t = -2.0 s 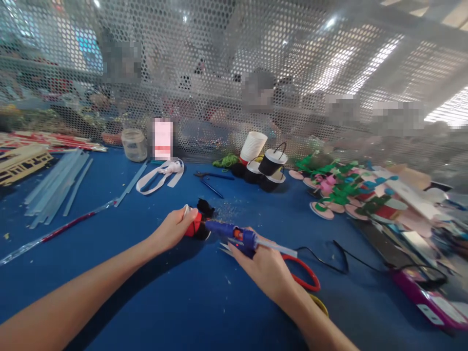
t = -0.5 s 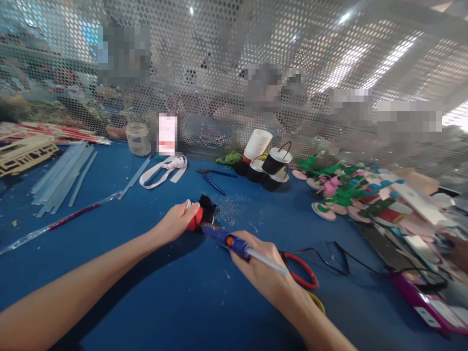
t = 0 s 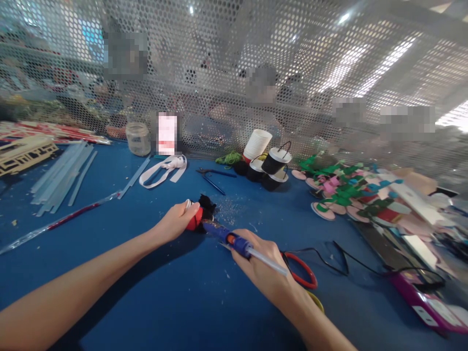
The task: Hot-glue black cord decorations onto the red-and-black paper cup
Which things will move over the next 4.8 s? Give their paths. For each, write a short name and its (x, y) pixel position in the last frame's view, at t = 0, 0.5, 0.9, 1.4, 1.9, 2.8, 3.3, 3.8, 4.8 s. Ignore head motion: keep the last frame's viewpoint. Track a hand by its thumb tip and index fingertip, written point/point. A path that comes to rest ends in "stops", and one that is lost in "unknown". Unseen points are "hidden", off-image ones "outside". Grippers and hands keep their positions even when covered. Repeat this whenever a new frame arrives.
blue hot glue gun: (232, 240) (234, 239) (237, 236) (238, 236) (236, 238) (241, 234) (243, 226) (243, 231) (237, 237)
left hand: (199, 203)/(188, 217) (199, 204)/(188, 217) (199, 206)/(192, 220) stops
right hand: (236, 246)/(229, 244) (238, 244)/(232, 242) (239, 242)/(234, 243) (240, 242)/(235, 243) (239, 244)/(234, 243) (237, 240)/(235, 236) (239, 235)/(236, 232) (237, 236)/(237, 231) (237, 243)/(234, 246)

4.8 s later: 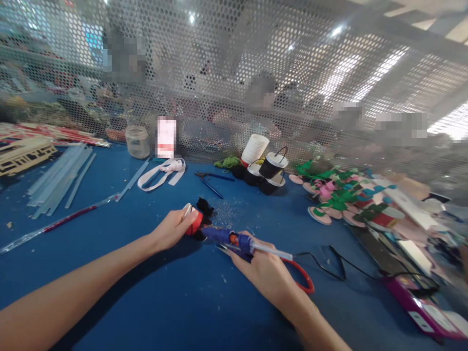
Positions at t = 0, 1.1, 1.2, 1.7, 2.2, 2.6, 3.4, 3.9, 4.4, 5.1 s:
red-and-black paper cup: (195, 223) (196, 221) (197, 221) (197, 222) (200, 224) (208, 235) (201, 228) (201, 230) (200, 228) (207, 233)
blue hot glue gun: (234, 241) (256, 202) (254, 202) (244, 200) (253, 207) (270, 219) stops
black cord bundle: (205, 207) (205, 207) (205, 207) (205, 207) (205, 207) (205, 207) (215, 209) stops
left hand: (196, 212)/(192, 227) (195, 211)/(190, 225) (196, 211)/(191, 225) (196, 212)/(191, 226) (200, 217)/(191, 230) (206, 231)/(196, 242) (207, 215)/(198, 224) (206, 217)/(195, 227) (205, 215)/(194, 225) (209, 221)/(202, 232)
right hand: (234, 247)/(231, 250) (255, 205)/(259, 218) (253, 203)/(258, 216) (245, 201)/(250, 205) (228, 204)/(227, 213) (210, 198)/(195, 218) (217, 200)/(218, 202) stops

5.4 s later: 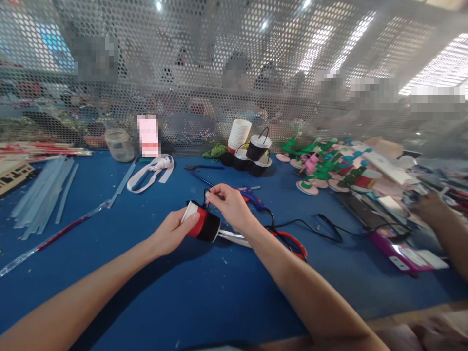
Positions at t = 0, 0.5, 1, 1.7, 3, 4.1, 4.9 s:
red-and-black paper cup: (201, 222) (201, 222) (200, 222) (198, 218) (201, 205) (189, 209) (191, 211)
left hand: (199, 214)/(196, 225) (198, 217)/(192, 229) (196, 222)/(190, 233) (193, 214)/(190, 226) (178, 187)/(184, 193) (190, 197)/(192, 206) (193, 203)/(193, 213)
right hand: (206, 194)/(208, 197) (205, 197)/(207, 199) (202, 201)/(205, 205) (209, 188)/(205, 198) (208, 217)/(211, 196) (210, 219)/(211, 223) (205, 218)/(209, 222)

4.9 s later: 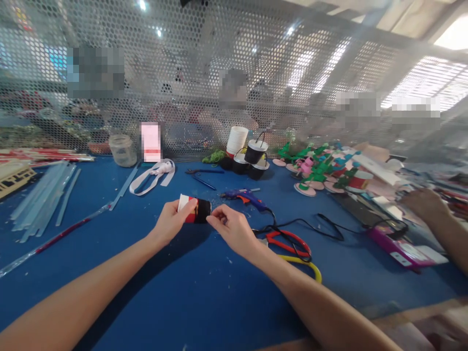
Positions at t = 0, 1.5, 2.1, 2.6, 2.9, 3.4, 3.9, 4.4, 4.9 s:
red-and-black paper cup: (195, 210) (195, 211) (181, 196) (188, 210) (191, 211) (191, 215) stops
blue hot glue gun: (247, 197) (247, 197) (247, 197) (244, 193) (254, 172) (228, 214) (222, 224) (221, 229) (221, 229)
left hand: (196, 201)/(196, 212) (195, 203)/(193, 214) (179, 188)/(177, 198) (189, 201)/(187, 212) (190, 203)/(190, 214) (191, 203)/(187, 214) stops
right hand: (208, 216)/(212, 220) (235, 186)/(234, 192) (273, 213)/(273, 208) (239, 200)/(248, 203) (246, 186)/(246, 184) (224, 222)/(227, 225) (225, 227)/(231, 233) (226, 232)/(230, 235) (227, 232)/(229, 235)

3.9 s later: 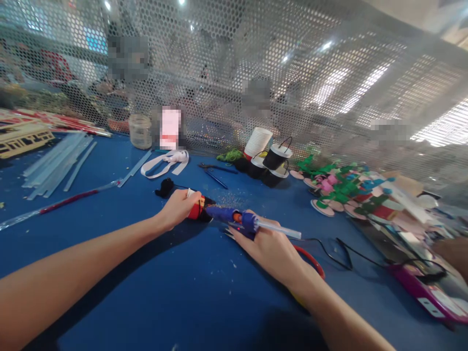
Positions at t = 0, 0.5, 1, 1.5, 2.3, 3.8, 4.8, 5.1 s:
blue hot glue gun: (238, 219) (234, 225) (234, 225) (240, 217) (244, 215) (247, 212) (235, 227) (244, 217)
left hand: (201, 195)/(194, 204) (202, 194)/(194, 206) (202, 195)/(194, 207) (202, 197)/(197, 211) stops
right hand: (235, 224)/(241, 233) (235, 230)/(239, 234) (237, 231)/(238, 235) (238, 227)/(239, 231) (241, 229)/(241, 231) (240, 225)/(243, 229) (239, 234)/(241, 242) (239, 227)/(244, 232)

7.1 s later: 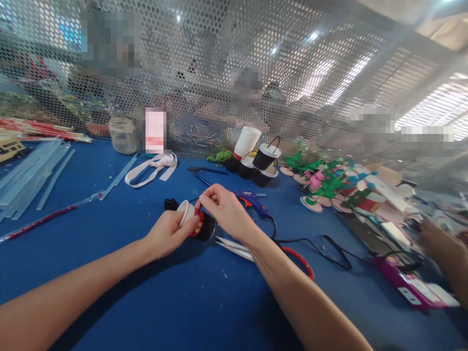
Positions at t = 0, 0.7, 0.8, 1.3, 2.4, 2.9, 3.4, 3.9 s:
red-and-black paper cup: (198, 222) (196, 225) (195, 225) (199, 225) (197, 223) (197, 223) (188, 210) (192, 224)
black cord bundle: (171, 205) (202, 201) (201, 201) (202, 201) (200, 200) (195, 201) (193, 202) (191, 203)
left hand: (198, 218)/(193, 235) (199, 206)/(197, 220) (198, 206)/(195, 221) (200, 209)/(195, 225) (196, 214)/(198, 227) (195, 217)/(190, 233) (188, 190)/(186, 204) (203, 219)/(199, 220)
right hand: (200, 198)/(202, 201) (207, 192)/(207, 187) (207, 192)/(208, 187) (207, 193)/(207, 189) (204, 197)/(201, 194) (199, 202)/(196, 201) (192, 217)/(193, 193) (201, 240)/(201, 211)

